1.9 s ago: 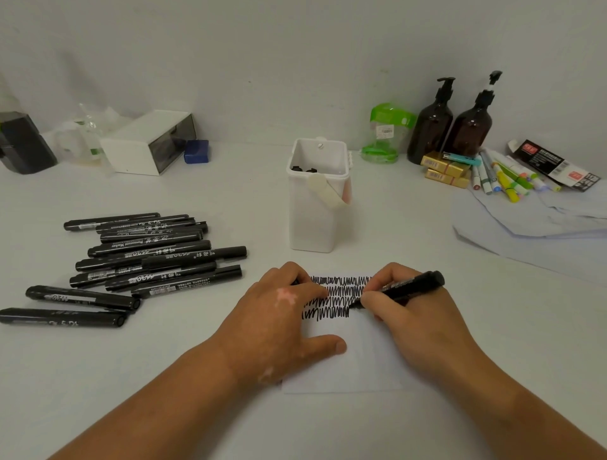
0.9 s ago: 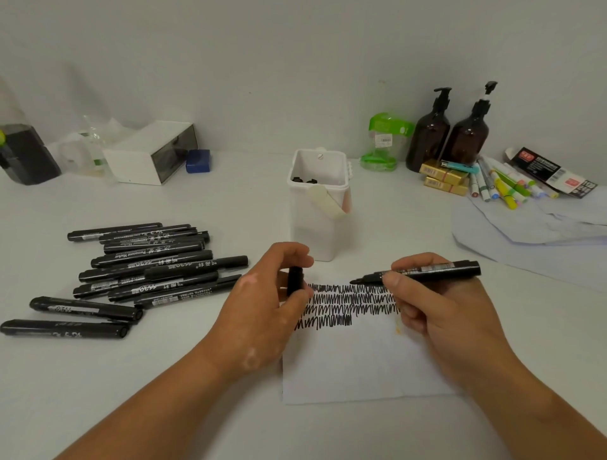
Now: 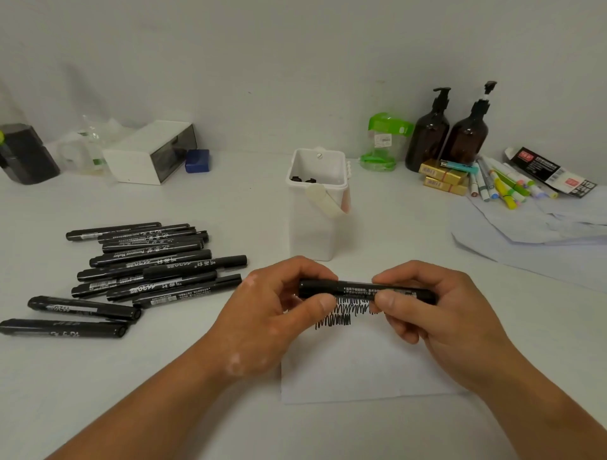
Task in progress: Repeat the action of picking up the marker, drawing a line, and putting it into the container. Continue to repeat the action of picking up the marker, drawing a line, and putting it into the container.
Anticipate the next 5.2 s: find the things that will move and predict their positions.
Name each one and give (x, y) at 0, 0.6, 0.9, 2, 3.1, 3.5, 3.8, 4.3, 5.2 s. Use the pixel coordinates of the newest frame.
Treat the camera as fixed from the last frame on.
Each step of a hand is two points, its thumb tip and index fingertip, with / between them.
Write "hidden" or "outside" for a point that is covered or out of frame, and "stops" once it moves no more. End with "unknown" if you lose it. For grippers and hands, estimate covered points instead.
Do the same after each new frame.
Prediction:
black permanent marker: (368, 292) (364, 296) (366, 296) (323, 310) (333, 157) (315, 176) hidden hidden hidden
left hand: (335, 300)/(337, 285) (329, 272)/(322, 299) (330, 275)/(324, 301) (332, 294)/(335, 297) (293, 270)/(288, 281) (298, 274)/(292, 283) (298, 276)/(292, 285) (296, 276)/(291, 286) (211, 305)/(218, 280)
right hand: (384, 298)/(372, 284) (360, 303)/(367, 294) (361, 304)/(370, 296) (356, 301)/(349, 259) (335, 139)/(328, 135) (318, 161)/(327, 185) (312, 161)/(329, 185) (370, 122)/(353, 147) (376, 297)/(369, 291)

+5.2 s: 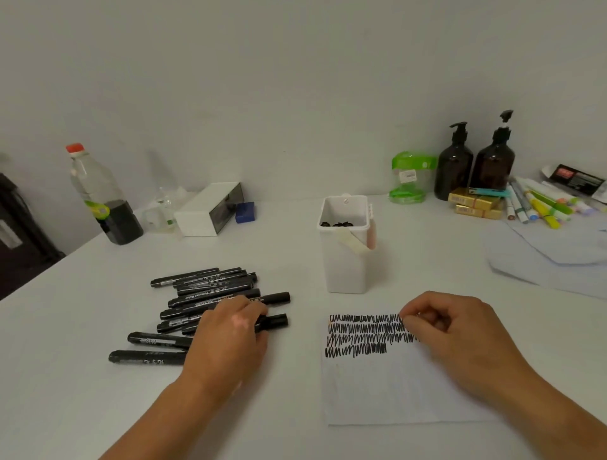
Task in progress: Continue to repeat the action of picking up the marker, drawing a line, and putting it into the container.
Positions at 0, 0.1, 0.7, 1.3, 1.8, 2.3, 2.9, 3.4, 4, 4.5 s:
black permanent marker: (249, 326) (253, 330) (346, 308) (379, 320) (405, 326) (433, 309) (422, 323) (417, 330) (420, 325) (424, 324)
white paper sheet with black scribbles: (398, 365) (398, 365) (398, 365) (398, 365) (398, 365) (398, 365) (377, 363) (389, 363) stops
left hand: (262, 337)/(266, 314) (269, 336)/(273, 316) (356, 298)/(361, 294) (359, 331)/(367, 309) (391, 332)/(389, 346) (396, 348)/(382, 314) (385, 378)/(365, 315) stops
right hand: (406, 324)/(398, 319) (402, 326)/(396, 322) (396, 326)/(394, 319) (389, 322)/(394, 312) (381, 327)/(385, 331) (414, 309)/(422, 314) (387, 332)/(387, 329) (386, 342)/(380, 333) (388, 335)/(387, 331) (393, 339)/(391, 337)

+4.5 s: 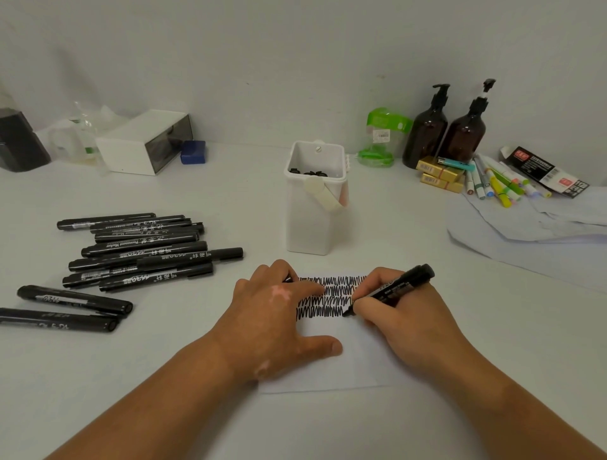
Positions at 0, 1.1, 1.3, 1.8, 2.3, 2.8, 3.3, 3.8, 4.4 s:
black permanent marker: (390, 290) (399, 262) (367, 278) (349, 291) (348, 280) (323, 270) (337, 295) (371, 104) (300, 165)
left hand: (346, 344)/(329, 280) (320, 277)/(331, 261) (326, 285)/(336, 276) (316, 253)/(305, 287) (328, 281)/(318, 267) (323, 259)/(344, 261) (326, 277)/(331, 296) (288, 248)/(288, 263) (289, 253)/(291, 264)
right hand: (357, 305)/(355, 302) (403, 260)/(401, 260) (381, 282)/(370, 271) (345, 301)/(353, 292) (361, 288)/(363, 280) (341, 303)/(341, 307) (360, 297)/(356, 272) (392, 83)/(394, 70) (272, 125)/(317, 159)

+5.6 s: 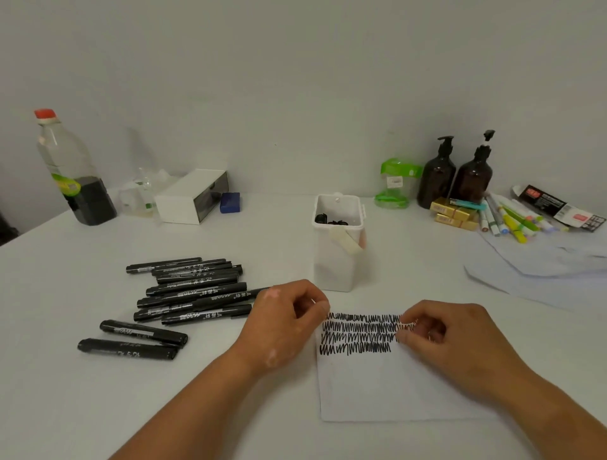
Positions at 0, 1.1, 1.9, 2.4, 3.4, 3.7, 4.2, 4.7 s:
black permanent marker: (127, 349) (195, 353) (349, 320) (365, 331) (383, 331) (378, 342) stops
left hand: (325, 303)/(326, 309) (223, 350)/(229, 340) (317, 330)/(331, 314) (358, 338)/(349, 344) (345, 414)/(339, 340) (346, 403)/(341, 331) stops
right hand: (398, 340)/(403, 336) (336, 364)/(335, 360) (363, 327)/(372, 314) (350, 332)/(354, 335) (365, 340)/(353, 336) (350, 351)/(347, 347) (348, 350)/(350, 349) (356, 354)/(353, 352)

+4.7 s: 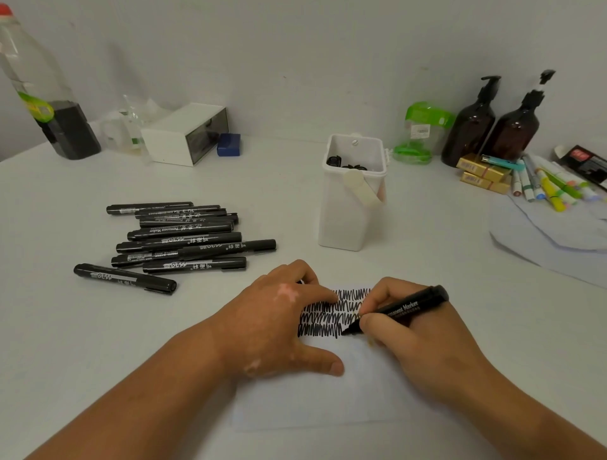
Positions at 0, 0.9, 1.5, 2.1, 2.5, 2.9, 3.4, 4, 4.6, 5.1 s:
black permanent marker: (396, 310) (436, 273) (390, 285) (372, 313) (372, 310) (350, 263) (340, 285) (460, 73) (350, 151) hidden
left hand: (350, 375)/(348, 293) (326, 289)/(321, 261) (342, 295)/(343, 275) (340, 270)/(321, 304) (340, 268)/(316, 300) (355, 290)/(347, 263) (347, 298)/(350, 282) (315, 262)/(315, 260) (311, 255)/(312, 251) (307, 253)/(308, 253)
right hand: (366, 321)/(362, 319) (434, 272)/(414, 269) (404, 293)/(388, 275) (358, 328)/(368, 315) (364, 327)/(368, 314) (395, 296)/(385, 285) (388, 295)/(377, 258) (523, 39)/(505, 27) (348, 145)/(344, 155) (357, 113)/(354, 129)

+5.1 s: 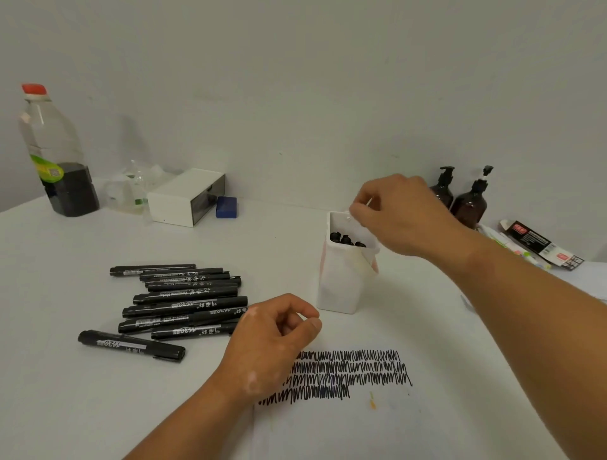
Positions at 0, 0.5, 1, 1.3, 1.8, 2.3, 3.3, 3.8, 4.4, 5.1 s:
black permanent marker: (131, 345) (131, 345) (138, 347) (135, 355) (232, 379) (366, 334) (386, 357) (424, 348) (392, 365) (396, 366)
left hand: (317, 320)/(318, 321) (317, 327)/(320, 329) (154, 364)/(177, 336) (153, 367)/(170, 340) (261, 344)/(266, 314) (334, 328)/(341, 313) (382, 370)/(368, 371) (369, 429)/(354, 352) (364, 430)/(352, 357) (364, 430)/(350, 357)
right hand: (356, 203)/(354, 214) (376, 360)/(377, 366) (381, 370)/(377, 360) (377, 372)/(378, 366) (377, 370)/(377, 365) (383, 348)/(388, 336) (377, 357)/(376, 363) (414, 348)/(387, 341) (362, 373)/(364, 368) (367, 377)/(368, 373)

